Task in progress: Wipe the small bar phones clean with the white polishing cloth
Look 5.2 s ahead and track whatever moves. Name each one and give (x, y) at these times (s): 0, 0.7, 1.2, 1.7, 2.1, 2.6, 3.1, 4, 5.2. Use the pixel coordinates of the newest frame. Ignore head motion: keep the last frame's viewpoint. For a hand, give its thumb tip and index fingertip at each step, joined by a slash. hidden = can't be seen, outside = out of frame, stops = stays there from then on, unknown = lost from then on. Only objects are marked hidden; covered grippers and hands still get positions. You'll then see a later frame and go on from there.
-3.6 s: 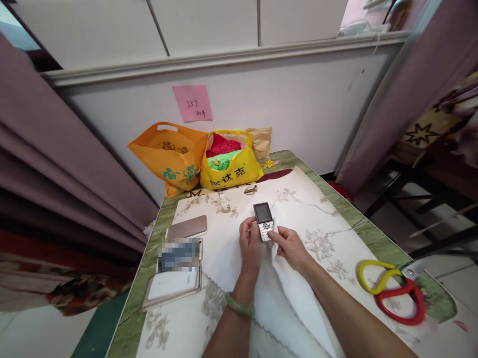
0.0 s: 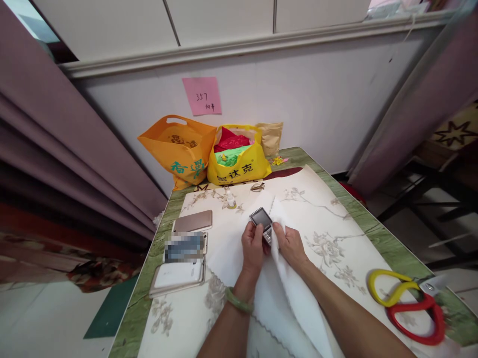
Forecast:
silver keypad bar phone: (264, 225) (264, 223) (264, 226) (258, 225) (260, 222) (253, 225) (266, 226) (266, 225) (259, 225)
left hand: (264, 225)/(262, 233) (263, 225)/(262, 232) (263, 225)/(264, 225) (258, 224)/(255, 222) (260, 227)/(257, 220) (253, 225)/(252, 224) (264, 226)/(264, 229) (266, 226)/(266, 228) (263, 228)/(260, 229)
right hand: (275, 225)/(277, 241) (270, 229)/(273, 234) (279, 222)/(277, 237) (294, 226)/(278, 220) (269, 227)/(281, 217) (276, 226)/(280, 229) (272, 232)/(275, 232) (272, 228)/(276, 233) (296, 216)/(283, 225)

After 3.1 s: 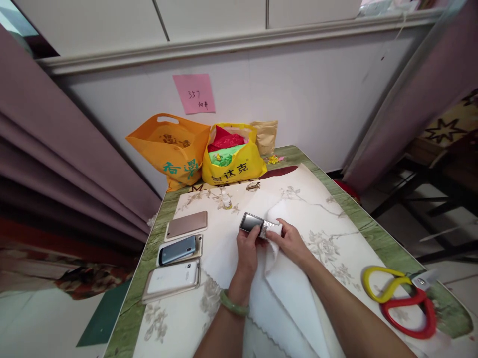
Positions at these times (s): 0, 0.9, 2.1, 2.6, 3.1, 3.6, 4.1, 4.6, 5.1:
white polishing cloth: (273, 284) (273, 285) (274, 282) (274, 284) (275, 295) stops
right hand: (268, 233)/(271, 233) (268, 228)/(272, 234) (291, 215)/(279, 225) (288, 221)/(274, 228) (262, 243)/(268, 241) (263, 247)/(272, 244) (268, 237)/(278, 248) (263, 247)/(275, 247) (267, 238)/(279, 249)

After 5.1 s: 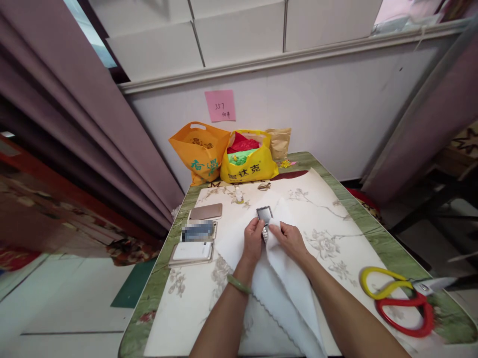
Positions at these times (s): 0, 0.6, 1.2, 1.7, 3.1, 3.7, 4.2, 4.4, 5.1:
silver keypad bar phone: (265, 222) (265, 221) (263, 218) (268, 222) (267, 219) (270, 224) (278, 229) (275, 224) (269, 220)
left hand: (265, 222)/(265, 225) (269, 225)/(267, 226) (262, 223)/(264, 221) (266, 224)/(268, 221) (266, 224)/(267, 224) (274, 229)/(272, 216) (278, 231)/(272, 226) (276, 229)/(271, 225) (273, 229)/(267, 224)
right hand: (271, 227)/(281, 238) (291, 223)/(277, 231) (267, 234)/(275, 229) (273, 227)/(277, 232) (268, 236)/(277, 232) (281, 221)/(280, 225) (290, 214)/(287, 229) (279, 221)/(283, 221) unknown

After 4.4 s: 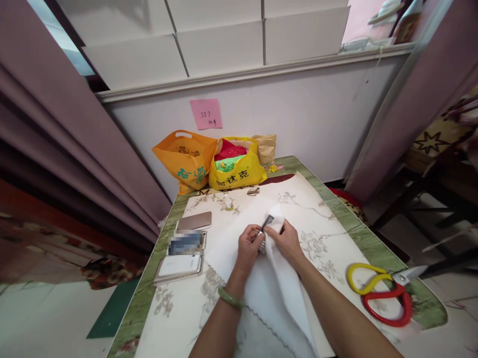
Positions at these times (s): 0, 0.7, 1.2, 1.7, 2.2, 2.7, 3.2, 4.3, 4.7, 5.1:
silver keypad bar phone: (265, 230) (259, 226) (258, 236) (258, 237) (255, 240) (259, 236) (250, 231) (243, 254) (245, 251) (250, 248)
white polishing cloth: (271, 279) (270, 282) (270, 283) (266, 284) (264, 286) (265, 277) (259, 281) (254, 286) (255, 284) (263, 280)
left hand: (266, 235)/(261, 231) (263, 235)/(257, 230) (261, 238)/(263, 234) (259, 238)/(261, 236) (255, 237)/(260, 239) (261, 240)/(261, 237) (254, 236)/(250, 234) (245, 240)/(248, 244) (245, 241)/(247, 247) (246, 244)/(252, 246)

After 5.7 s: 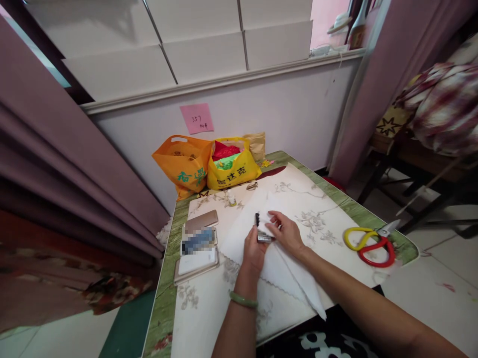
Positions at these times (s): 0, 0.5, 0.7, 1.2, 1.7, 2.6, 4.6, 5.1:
silver keypad bar phone: (261, 232) (254, 224) (260, 236) (256, 228) (258, 227) (257, 227) hidden (253, 229)
right hand: (270, 223)/(270, 215) (265, 250)/(256, 239) (260, 243)/(256, 225) (265, 260)/(260, 236) (268, 266)/(263, 238) (264, 260)/(261, 234) (272, 243)/(270, 238) (267, 240)/(271, 234)

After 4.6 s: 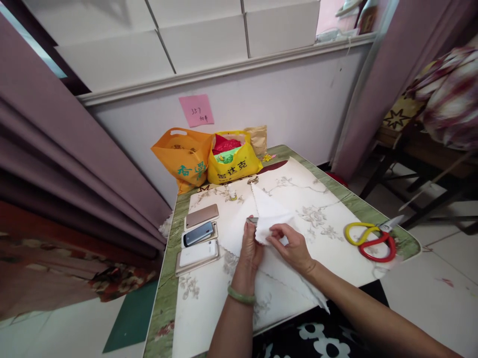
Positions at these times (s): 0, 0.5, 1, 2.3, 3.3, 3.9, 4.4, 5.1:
silver keypad bar phone: hidden (253, 223) (253, 223) (263, 229) (263, 232) (265, 232) (258, 227) (263, 235)
white polishing cloth: (273, 258) (276, 257) (276, 258) (289, 247) (277, 253) (280, 259) stops
right hand: (272, 237)/(270, 232) (267, 234)/(271, 228) (272, 233)/(273, 228) (304, 200)/(301, 201) (270, 258)/(263, 231) (271, 255)/(265, 230) (272, 236)/(262, 229) (264, 236)/(256, 219)

